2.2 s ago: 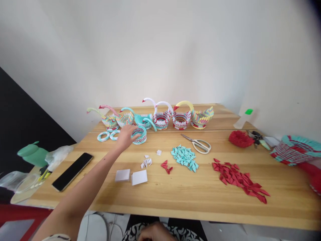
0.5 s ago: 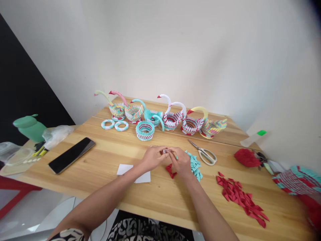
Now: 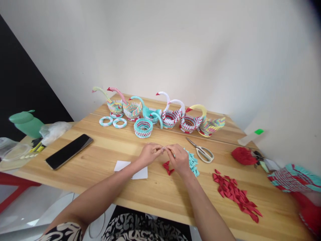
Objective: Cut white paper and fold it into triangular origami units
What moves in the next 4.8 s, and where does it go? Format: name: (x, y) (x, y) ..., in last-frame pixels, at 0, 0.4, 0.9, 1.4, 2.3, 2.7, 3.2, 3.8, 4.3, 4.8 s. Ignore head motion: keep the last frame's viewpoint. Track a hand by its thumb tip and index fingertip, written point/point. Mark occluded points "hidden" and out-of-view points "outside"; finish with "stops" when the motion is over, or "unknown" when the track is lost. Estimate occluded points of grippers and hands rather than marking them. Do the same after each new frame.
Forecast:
small folded white paper piece: (165, 149) (164, 150) (161, 143) (161, 144) (163, 146) (162, 146) (163, 143) (166, 149) stops
left hand: (165, 149)/(164, 154) (166, 150)/(163, 157) (162, 143)/(161, 153) (161, 145)/(160, 151) (164, 148)/(162, 156) (165, 149)/(162, 154) (163, 145)/(160, 151) (165, 150)/(161, 155) (165, 148)/(161, 153) (164, 148)/(161, 152)
right hand: (168, 150)/(165, 149) (168, 149)/(165, 146) (167, 151)/(162, 146) (167, 150)/(164, 150) (169, 147)/(168, 147) (168, 147)/(166, 145) (167, 148)/(165, 140) (171, 146)/(167, 149) stops

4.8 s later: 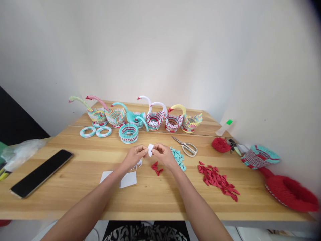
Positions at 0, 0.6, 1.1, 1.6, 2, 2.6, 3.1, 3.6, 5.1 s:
right hand: (152, 150)/(152, 151) (153, 149)/(150, 149) (154, 151)/(148, 151) (153, 147)/(151, 143) (152, 149)/(150, 148) (153, 150)/(152, 152) (153, 147)/(152, 147) (154, 147)/(154, 150) (152, 148)/(153, 151)

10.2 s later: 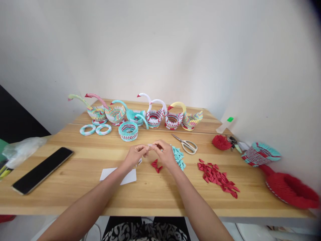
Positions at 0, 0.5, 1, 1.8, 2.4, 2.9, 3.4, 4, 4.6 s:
small folded white paper piece: (150, 145) (148, 146) (148, 148) (148, 148) (147, 148) (146, 148) (146, 151) (149, 148) (151, 147)

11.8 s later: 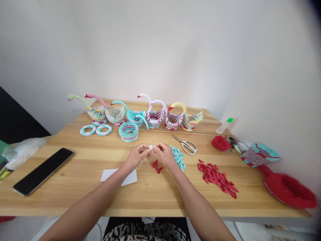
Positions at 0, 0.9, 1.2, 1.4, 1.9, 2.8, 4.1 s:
left hand: (152, 149)/(151, 151) (151, 151)/(150, 150) (148, 148)/(144, 144) (148, 147)/(145, 145) (149, 149)/(151, 147) (148, 149)/(149, 150) (149, 148)/(148, 141)
right hand: (154, 147)/(154, 150) (153, 146)/(152, 149) (152, 148)/(151, 144) (152, 147)/(150, 144) (152, 148)/(148, 144) (151, 149)/(148, 145) (151, 148)/(148, 147)

